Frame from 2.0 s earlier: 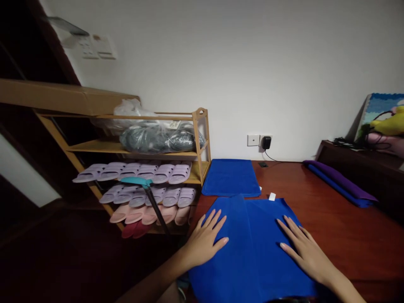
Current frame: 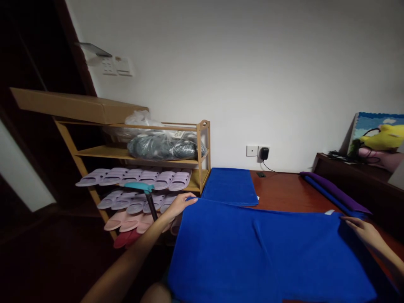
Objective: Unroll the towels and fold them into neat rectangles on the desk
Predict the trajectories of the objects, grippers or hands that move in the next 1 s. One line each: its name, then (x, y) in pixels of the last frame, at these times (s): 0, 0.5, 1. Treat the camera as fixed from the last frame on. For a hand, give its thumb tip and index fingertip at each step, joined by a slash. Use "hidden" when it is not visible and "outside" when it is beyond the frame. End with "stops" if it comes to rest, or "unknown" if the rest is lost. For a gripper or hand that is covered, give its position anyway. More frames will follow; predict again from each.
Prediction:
blue towel with white tag: (268, 252) (261, 242) (258, 238)
left hand: (199, 199)/(198, 200) (203, 190)/(203, 192) (203, 192)/(204, 189)
right hand: (346, 220)/(341, 219) (327, 209)/(325, 204) (317, 209)/(319, 203)

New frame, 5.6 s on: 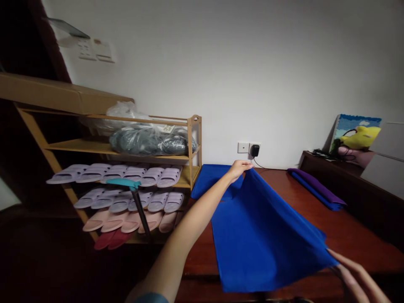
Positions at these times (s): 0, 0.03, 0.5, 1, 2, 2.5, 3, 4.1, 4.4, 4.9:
blue towel with white tag: (262, 234) (265, 235) (286, 215) (285, 201) (259, 199) (259, 217) (252, 259) (233, 237) (233, 230) (234, 226)
left hand: (255, 167)/(254, 167) (255, 167)/(254, 166) (247, 162)/(246, 156) (241, 150)/(240, 149) (213, 135)/(210, 134) (193, 143)/(190, 139) unknown

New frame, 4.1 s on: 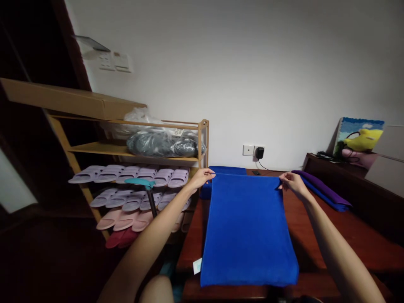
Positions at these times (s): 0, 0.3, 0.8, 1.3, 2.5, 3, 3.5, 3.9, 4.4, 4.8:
blue towel with white tag: (247, 227) (244, 225) (243, 223) (242, 223) (242, 223) (243, 228) (250, 247) (252, 246) (254, 244) (255, 246)
folded blue towel: (226, 172) (226, 172) (226, 172) (226, 172) (226, 172) (226, 172) (233, 184) (233, 189) (233, 189) (232, 195)
left hand: (218, 176)/(216, 176) (217, 177)/(216, 177) (217, 181)/(217, 179) (239, 195)/(237, 187) (227, 253)/(232, 227) (224, 262)/(231, 233) (220, 302)/(233, 261) (221, 196)/(223, 192) (223, 206)/(223, 201) (220, 215)/(220, 212)
right hand: (277, 175)/(281, 179) (270, 177)/(271, 180) (261, 183)/(262, 183) (239, 193)/(240, 187) unknown

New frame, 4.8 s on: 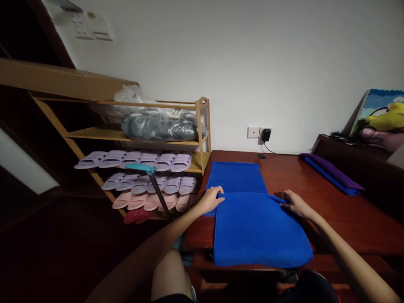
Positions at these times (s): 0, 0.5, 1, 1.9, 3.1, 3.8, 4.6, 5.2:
blue towel with white tag: (259, 229) (258, 223) (256, 205) (243, 180) (239, 196) (238, 197) (234, 181) (233, 169)
left hand: (223, 200)/(223, 197) (218, 187)/(215, 183) (202, 157)/(199, 155) (200, 137)/(197, 136) (224, 164)/(220, 158) (232, 186)/(231, 176) (238, 198)/(236, 184) (232, 177)/(228, 169)
right hand: (280, 203)/(283, 201) (301, 198)/(301, 199) (316, 166)/(312, 165) (295, 141)/(294, 146) (254, 163)/(256, 161) (242, 178)/(246, 171) (240, 191)/(243, 180) (237, 177)/(240, 169)

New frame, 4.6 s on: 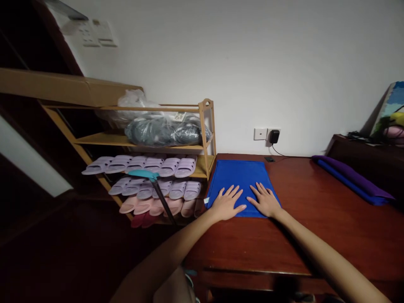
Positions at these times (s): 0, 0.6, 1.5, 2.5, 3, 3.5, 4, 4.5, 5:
blue towel with white tag: (242, 188) (240, 175) stops
rolled purple towel: (353, 176) (353, 176) (353, 176) (326, 179) (319, 180) (304, 213) (302, 216) (269, 227) (265, 231)
rolled blue towel: (348, 183) (348, 183) (348, 183) (348, 183) (348, 183) (337, 188) (342, 188) (365, 194) (365, 194)
left hand: (246, 207)/(243, 191) (239, 183)/(235, 173) unknown
right hand: (248, 199)/(251, 186) (244, 182)/(247, 174) (350, 197)/(364, 190) unknown

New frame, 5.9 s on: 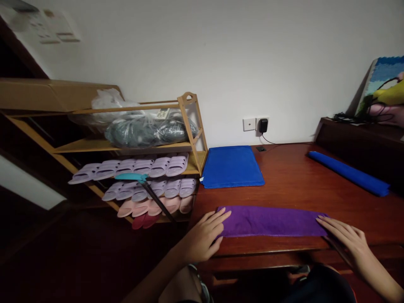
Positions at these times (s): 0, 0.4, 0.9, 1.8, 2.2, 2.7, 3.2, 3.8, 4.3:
rolled purple towel: (271, 221) (280, 237) (259, 211) (253, 207) (256, 212) (260, 212) (268, 214) (267, 213) (270, 210)
left hand: (218, 238)/(224, 240) (223, 237)/(232, 223) (235, 169)/(240, 170) (236, 183)/(238, 184) (238, 191)/(239, 195) (237, 190)/(243, 190) (254, 210)/(259, 192) (253, 207)/(257, 197) (253, 206)/(255, 197)
right hand: (328, 240)/(319, 222) (331, 265)/(326, 239) (287, 268)/(288, 256) (260, 249)/(258, 238) (264, 234)/(262, 237) (275, 231)/(270, 225) (287, 227)/(292, 226) (249, 180)/(251, 174) (273, 174)/(276, 175)

